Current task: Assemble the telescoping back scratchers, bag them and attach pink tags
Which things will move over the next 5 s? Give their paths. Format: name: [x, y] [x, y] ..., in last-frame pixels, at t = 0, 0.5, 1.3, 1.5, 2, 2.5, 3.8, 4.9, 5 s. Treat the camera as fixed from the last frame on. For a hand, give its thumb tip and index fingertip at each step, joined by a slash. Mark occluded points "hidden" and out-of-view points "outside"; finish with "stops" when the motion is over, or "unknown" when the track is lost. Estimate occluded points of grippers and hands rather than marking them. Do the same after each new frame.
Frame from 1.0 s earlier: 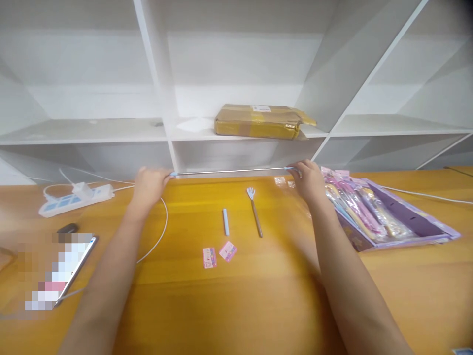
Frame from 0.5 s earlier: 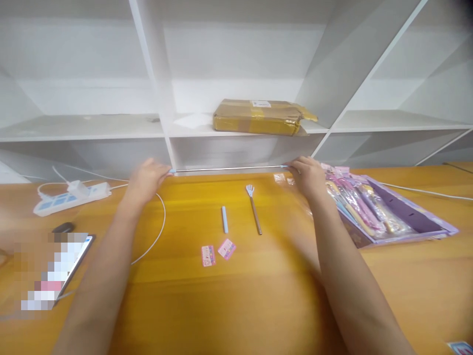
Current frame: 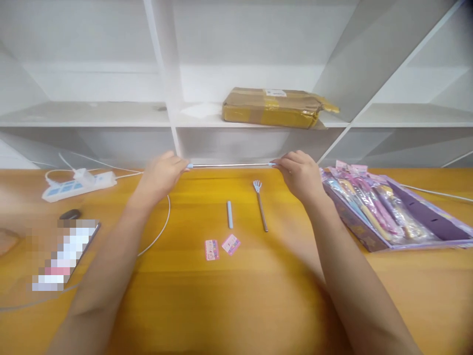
telescoping back scratcher with blue claw: [232, 166] [232, 175] [230, 184] [230, 184] [233, 177] [237, 160] [253, 143] [242, 155] [241, 157]
light blue handle sleeve: [187, 167] [207, 177] [213, 185] [214, 187] [204, 179] [174, 160] [148, 144] [186, 160] [189, 162]
left hand: [186, 168]/[185, 173] [206, 177]/[200, 184] [211, 187]/[217, 186] [213, 187]/[209, 191] [204, 180]/[202, 183] [174, 161]/[172, 161] [147, 147]/[147, 142] [181, 160]/[181, 165] [185, 163]/[185, 168]
right hand: [276, 164]/[271, 166] [259, 174]/[250, 177] [240, 182]/[239, 184] [240, 182]/[241, 185] [255, 174]/[258, 178] [297, 160]/[301, 165] unknown

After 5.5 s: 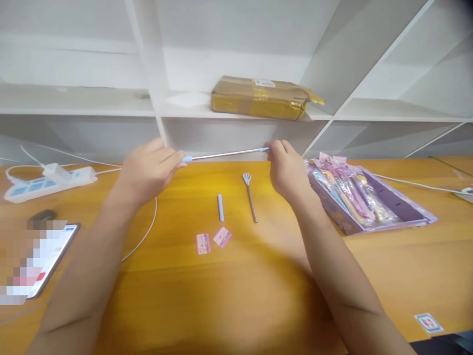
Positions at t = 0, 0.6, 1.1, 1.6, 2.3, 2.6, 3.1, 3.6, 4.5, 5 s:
telescoping back scratcher with blue claw: [228, 154] [226, 168] [221, 173] [225, 170] [231, 151] [243, 148] [248, 146] [264, 148] [261, 147] [259, 146]
light blue handle sleeve: [186, 159] [204, 171] [202, 173] [199, 171] [153, 155] [153, 150] [122, 145] [114, 141] [137, 145] [137, 151]
left hand: [181, 162]/[182, 166] [200, 171]/[196, 176] [201, 173]/[199, 176] [199, 174]/[194, 177] [158, 158]/[158, 158] [152, 150]/[152, 152] [121, 144]/[121, 148] [107, 144]/[110, 149] [136, 148]/[146, 143] [138, 150]/[143, 141]
right hand: [272, 154]/[263, 151] [251, 170]/[241, 169] [236, 174]/[241, 179] [241, 168]/[248, 171] [295, 148]/[292, 150] [324, 143]/[321, 144] [351, 150]/[350, 150] [368, 157]/[364, 150] [356, 160]/[358, 157] unknown

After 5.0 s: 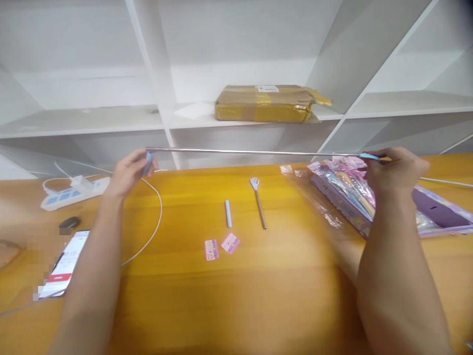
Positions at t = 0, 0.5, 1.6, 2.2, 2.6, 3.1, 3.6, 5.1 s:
telescoping back scratcher with blue claw: [262, 152] [263, 154] [233, 177] [225, 187] [225, 186] [214, 172] [213, 180] [251, 201]
clear plastic bag: [319, 198] [319, 198] [319, 198] [319, 198] [319, 198] [319, 198] [319, 198] [215, 205]
left hand: [149, 161]/[153, 153] [148, 161]/[152, 150] [208, 186]/[202, 192] [214, 191]/[207, 197] [218, 189]/[212, 195] [209, 182]/[207, 180] [208, 188]/[207, 189] [248, 224]/[252, 221]

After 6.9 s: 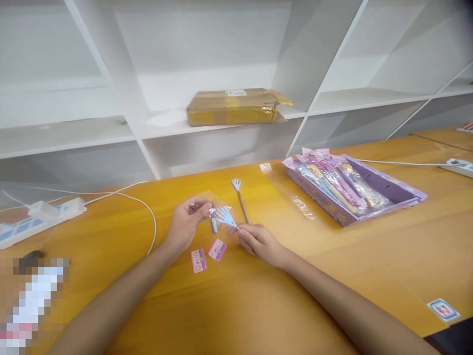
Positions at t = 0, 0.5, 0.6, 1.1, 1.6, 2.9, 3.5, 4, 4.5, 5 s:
telescoping back scratcher with blue claw: [236, 227] [237, 228] [237, 229] [238, 228] [240, 227] [230, 224] [214, 211] [207, 211] [205, 214] [209, 218]
light blue handle sleeve: hidden hidden hidden hidden hidden hidden [229, 219] [226, 222] [221, 225] [222, 229]
clear plastic bag: [202, 205] [205, 207] [208, 210] [214, 212] [212, 206] [206, 209] [202, 204] [194, 203] [199, 206] [209, 213]
left hand: [211, 204]/[209, 205] [212, 204]/[211, 210] [215, 206]/[216, 213] [220, 211]/[221, 217] [212, 204]/[216, 211] [214, 208]/[217, 213] [209, 206]/[214, 213] [213, 210]/[215, 217] [225, 221]/[229, 226] [226, 225]/[228, 229]
right hand: [238, 229]/[231, 240] [239, 232]/[230, 240] [239, 232]/[234, 243] [238, 230]/[249, 247] [240, 230]/[234, 239] [235, 227]/[234, 239] [239, 224]/[234, 222] [237, 227]/[234, 224] [232, 238]/[243, 237] [233, 238]/[241, 230]

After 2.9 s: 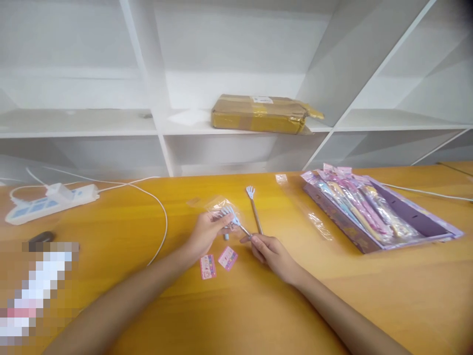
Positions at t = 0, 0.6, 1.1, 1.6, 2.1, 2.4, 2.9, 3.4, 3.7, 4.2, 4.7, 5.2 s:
telescoping back scratcher with blue claw: [245, 231] [229, 216] [223, 215] [220, 218] [224, 222] [224, 220] [223, 218] [226, 214] [232, 219] [237, 219] [238, 217] [218, 270]
light blue handle sleeve: hidden [245, 226] [242, 229] [236, 232] [237, 235] [236, 233] [235, 233] [235, 230] [241, 237] [245, 240] [248, 240] [219, 299]
clear plastic bag: [218, 212] [212, 206] [204, 204] [208, 208] [218, 216] [220, 217] [220, 216] [223, 210] [227, 212] [234, 213] [235, 212] [218, 265]
left hand: [233, 213]/[234, 218] [228, 210]/[231, 217] [231, 214]/[231, 222] [243, 228]/[245, 234] [243, 232]/[243, 236] [248, 236]/[248, 242] [236, 223]/[235, 227] [247, 239]/[242, 245] [257, 256]/[251, 251] [252, 246]/[247, 256] [251, 246]/[252, 248] [221, 203]/[222, 203]
right hand: [252, 236]/[246, 248] [257, 233]/[248, 230] [255, 236]/[250, 233] [248, 246]/[257, 247] [250, 247]/[257, 239] [252, 259]/[250, 242] [256, 251]/[250, 255] [249, 247]/[248, 250] [249, 243]/[253, 235] [252, 241]/[256, 255] [255, 240]/[254, 258] [228, 327]/[231, 323]

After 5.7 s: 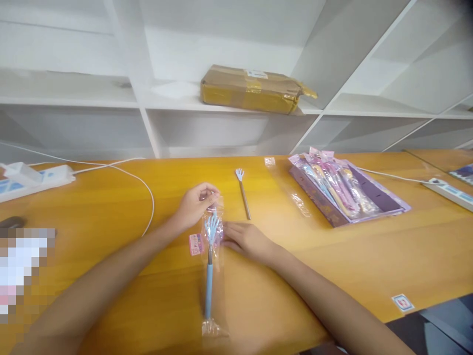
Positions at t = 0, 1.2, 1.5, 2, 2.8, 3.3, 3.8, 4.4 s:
telescoping back scratcher with blue claw: [210, 264] [214, 279] [219, 286] [221, 288] [228, 282] [233, 284] [235, 283] [236, 279]
light blue handle sleeve: [208, 292] [210, 314] [214, 323] [214, 326] [224, 316] [232, 320] [235, 318] [238, 312]
clear plastic bag: [214, 264] [216, 279] [221, 283] [223, 285] [231, 281] [236, 284] [238, 282] [239, 279]
pink tag: [220, 237] [224, 231] [235, 217] [247, 202] [237, 210] [234, 219] stops
left hand: [221, 194]/[217, 196] [227, 205]/[224, 211] [222, 203]/[228, 212] [231, 215]/[229, 211] [227, 208]/[237, 213] [225, 208]/[237, 212] [223, 207]/[236, 209] [222, 206]/[235, 207]
right hand: [223, 242]/[214, 234] [234, 232]/[235, 236] [241, 223]/[246, 228] [249, 206]/[252, 197] [246, 207]/[245, 209] [239, 213]/[238, 213] [242, 220]/[231, 216] [242, 217]/[240, 204]

